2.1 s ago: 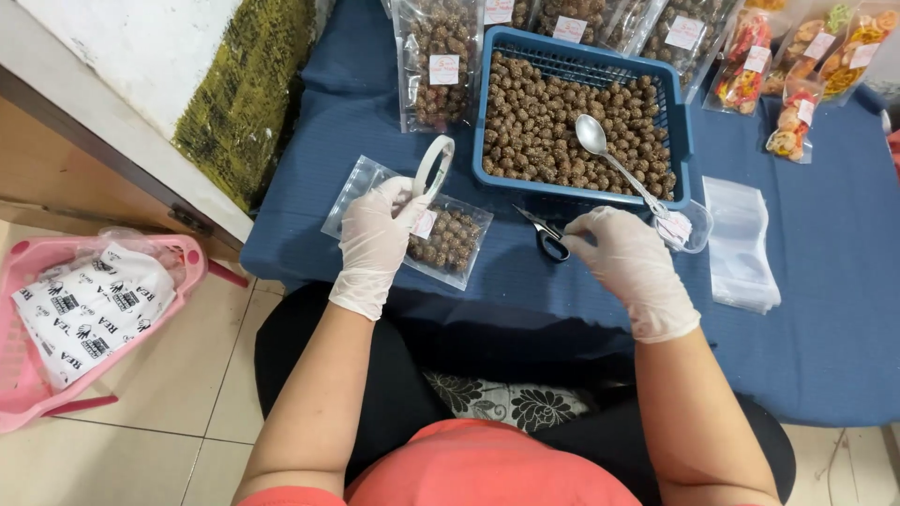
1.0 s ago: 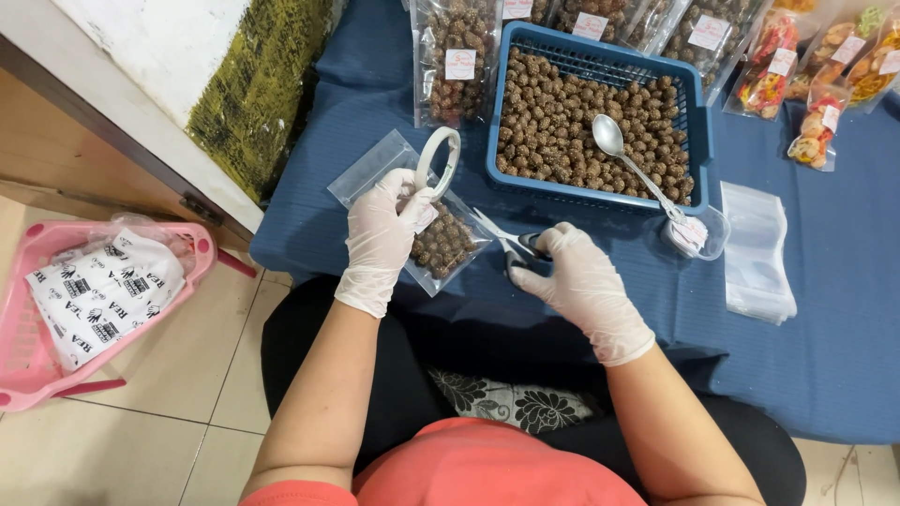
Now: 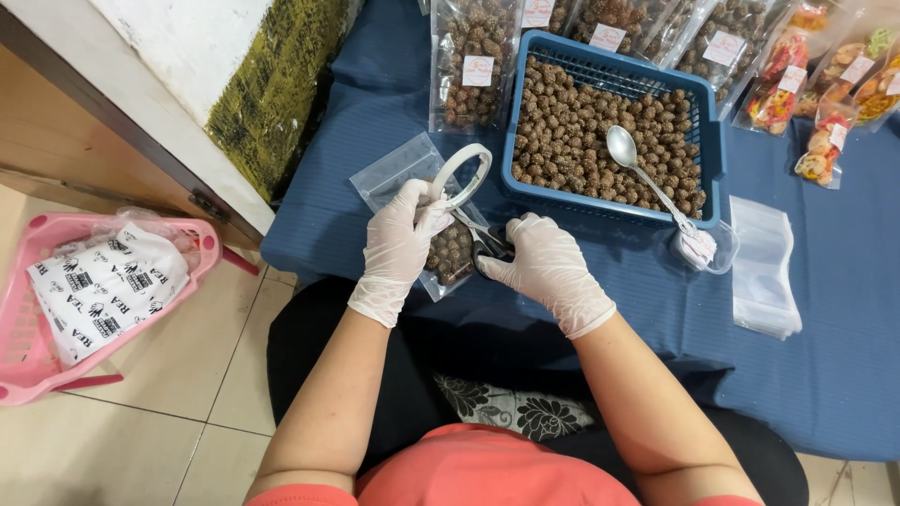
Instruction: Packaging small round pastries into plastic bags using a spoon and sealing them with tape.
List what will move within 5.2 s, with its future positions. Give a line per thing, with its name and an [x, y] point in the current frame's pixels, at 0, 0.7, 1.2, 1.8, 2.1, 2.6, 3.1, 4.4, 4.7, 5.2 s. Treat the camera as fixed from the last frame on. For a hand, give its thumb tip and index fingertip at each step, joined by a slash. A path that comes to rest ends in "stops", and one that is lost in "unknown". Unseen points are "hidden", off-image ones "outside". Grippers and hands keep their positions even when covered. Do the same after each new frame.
roll of clear tape: [461, 177] [463, 178] [461, 178] [429, 154] [470, 178] [534, 209] [551, 225] [568, 276] [575, 300] [581, 322]
black-handled scissors: [484, 236] [479, 235] [478, 234] [527, 246] stops
left hand: [451, 200]/[446, 200] [448, 201]/[445, 201] [446, 199]/[444, 201] [417, 181]/[416, 180] [443, 207]/[452, 202] [520, 260]/[520, 253] [542, 275]/[539, 272] [584, 324]/[575, 217] [586, 355]/[594, 242] [586, 368]/[609, 269]
right hand: [483, 268]/[515, 251] [481, 263]/[509, 253] [483, 259]/[504, 256] [530, 267]/[563, 252] [539, 237]/[543, 218] [581, 260]/[603, 237] [590, 264]/[617, 248] [601, 320]/[587, 315] [627, 303]/[640, 288] [631, 317]/[652, 316]

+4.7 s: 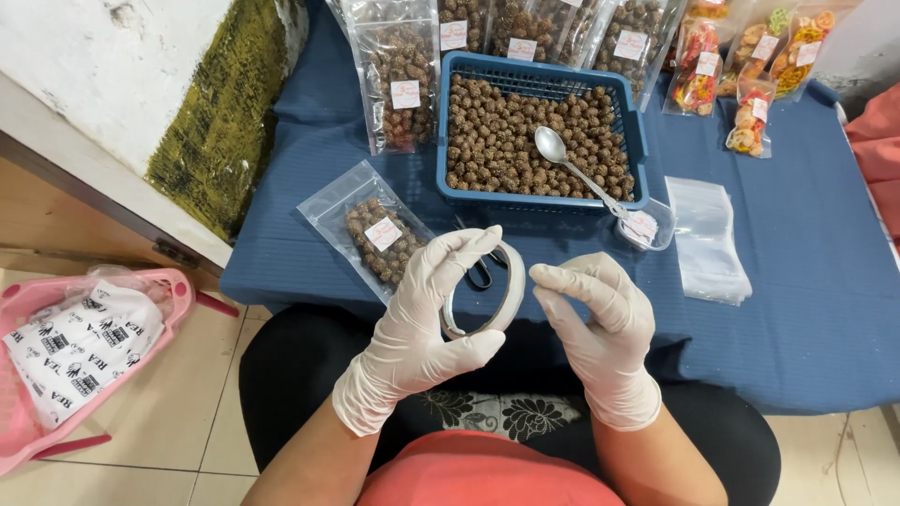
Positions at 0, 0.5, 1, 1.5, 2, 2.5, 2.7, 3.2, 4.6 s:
roll of clear tape: [484, 288] [490, 310] [488, 318] [481, 310] [485, 314] [486, 315] [485, 311] [490, 304] [579, 265]
left hand: [500, 337]/[495, 233] [505, 350]/[513, 257] [507, 356]/[515, 266] [495, 340]/[510, 264] [504, 349]/[516, 266] [501, 351]/[517, 265] [498, 345]/[519, 270] [496, 320]/[509, 262] [346, 233]/[339, 218]
right hand: [539, 286]/[542, 269] [546, 299]/[554, 293] [552, 304]/[544, 311] [549, 302]/[551, 291] [541, 306]/[549, 298] [535, 301]/[540, 316] [542, 295]/[537, 312] [533, 295]/[523, 265] [436, 250]/[430, 228]

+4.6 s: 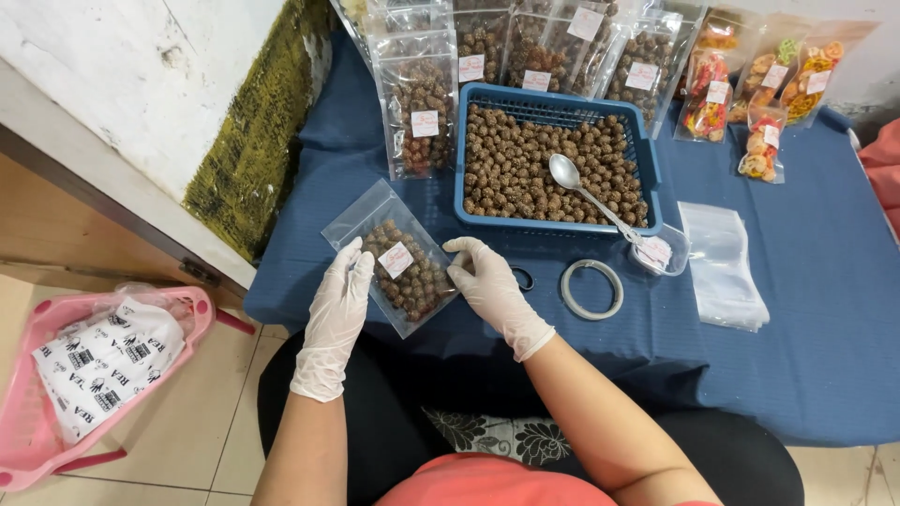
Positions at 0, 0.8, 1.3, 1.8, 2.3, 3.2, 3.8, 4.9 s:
labeled clear bag of pastries: [394, 257] [517, 226] [566, 311] [564, 292] [557, 299] [551, 274] [503, 221] [336, 113]
left hand: [370, 255]/[362, 240] [530, 265]/[516, 227] [588, 326]/[570, 297] [523, 281]/[523, 277] [559, 304]/[551, 285] [531, 309]/[524, 278] [482, 264]/[489, 238] [340, 152]/[329, 130]
right hand: [453, 271]/[448, 249] [577, 297]/[590, 264] [547, 323]/[558, 292] [595, 299]/[585, 281] [554, 317]/[564, 278] [556, 304]/[565, 274] [524, 266]/[526, 240] [528, 251]/[522, 228]

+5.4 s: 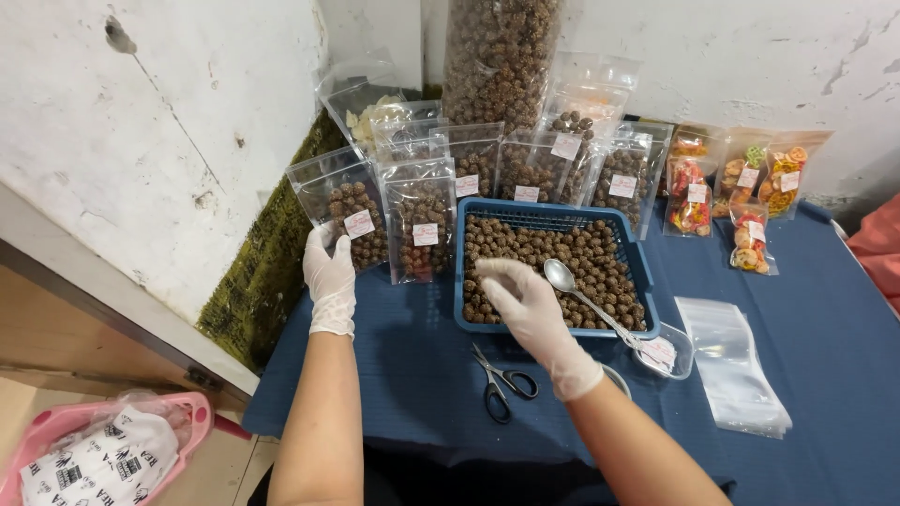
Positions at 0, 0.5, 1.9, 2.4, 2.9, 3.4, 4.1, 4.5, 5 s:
labeled clear bag of pastries: [342, 212] [350, 219] [410, 171] stops
left hand: [347, 233]/[333, 225] [354, 236]/[348, 225] [401, 260]/[380, 253] [403, 268]/[394, 258] [422, 286]/[417, 278] [446, 288]/[441, 272] [738, 482]/[740, 460] [763, 459]/[771, 404] [747, 448]/[786, 422]
right hand: [485, 282]/[477, 265] [448, 186]/[461, 169] [449, 197]/[454, 183] [447, 202]/[460, 176] [437, 251]/[432, 251] [440, 288]/[427, 264] [801, 414]/[793, 399] [788, 416]/[778, 407] [788, 416]/[773, 402]

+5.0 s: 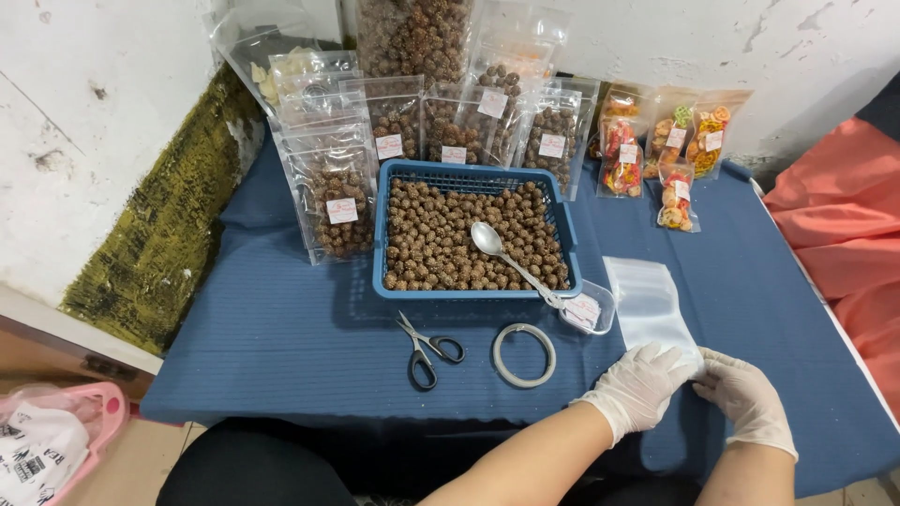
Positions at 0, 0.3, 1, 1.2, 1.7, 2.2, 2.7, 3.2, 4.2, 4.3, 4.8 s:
empty clear zip bag: [651, 313] [659, 321] [690, 343] [709, 351] [738, 331] [603, 279] [415, 386] [381, 387] [368, 385] [369, 384] [375, 381]
left hand: [662, 391]/[695, 364] [667, 399]/[669, 388] [671, 408]/[660, 390] [672, 409]/[664, 386] [677, 410]/[669, 385] [535, 300]/[551, 272] [338, 393]/[392, 278] [465, 454]/[422, 331] [444, 394]/[427, 344] [446, 394]/[427, 344] [450, 404]/[434, 350]
right hand: [701, 360]/[690, 347] [706, 359]/[701, 353] [732, 369]/[725, 367] [735, 354]/[729, 352] [767, 342]/[762, 338] [683, 325]/[673, 323] [487, 370]/[483, 375] [479, 379]/[461, 358] [451, 398]/[435, 366] [441, 402]/[433, 362] [436, 421]/[436, 372]

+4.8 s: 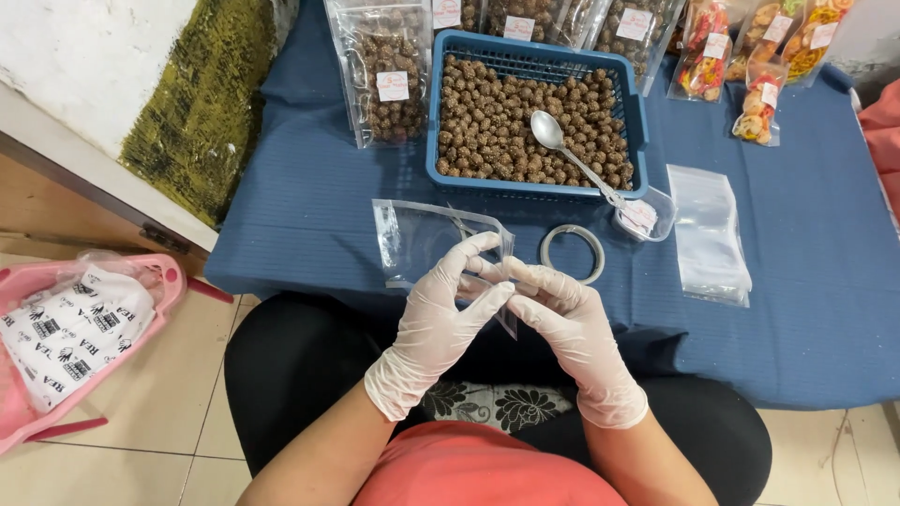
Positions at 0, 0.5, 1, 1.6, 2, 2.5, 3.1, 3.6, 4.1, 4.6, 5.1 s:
empty clear zip bag: [442, 257] [450, 253] [446, 252] [452, 256] [491, 257] [488, 254] [469, 263] [458, 232] [440, 144] [417, 118] [421, 125]
metal spoon: [575, 160] [575, 160] [575, 160] [575, 160] [575, 160] [575, 160] [575, 160] [575, 160] [577, 158] [634, 89] [628, 92]
left hand: [512, 288]/[497, 236] [510, 287]/[502, 232] [482, 270]/[504, 220] [519, 284]/[535, 226] [430, 239]/[381, 181] [396, 216]/[412, 232] [503, 327]/[514, 229] [498, 273]/[493, 192] [465, 189]/[448, 100] [443, 157]/[414, 76] [444, 164]/[417, 84]
right hand: [498, 302]/[500, 256] [508, 301]/[516, 248] [526, 276]/[522, 255] [516, 287]/[514, 270] [539, 274]/[548, 257] [531, 280]/[541, 259] [494, 291]/[508, 266] [522, 228]/[523, 216] [588, 174]/[589, 165] [657, 122]/[649, 106] [654, 124]/[644, 95]

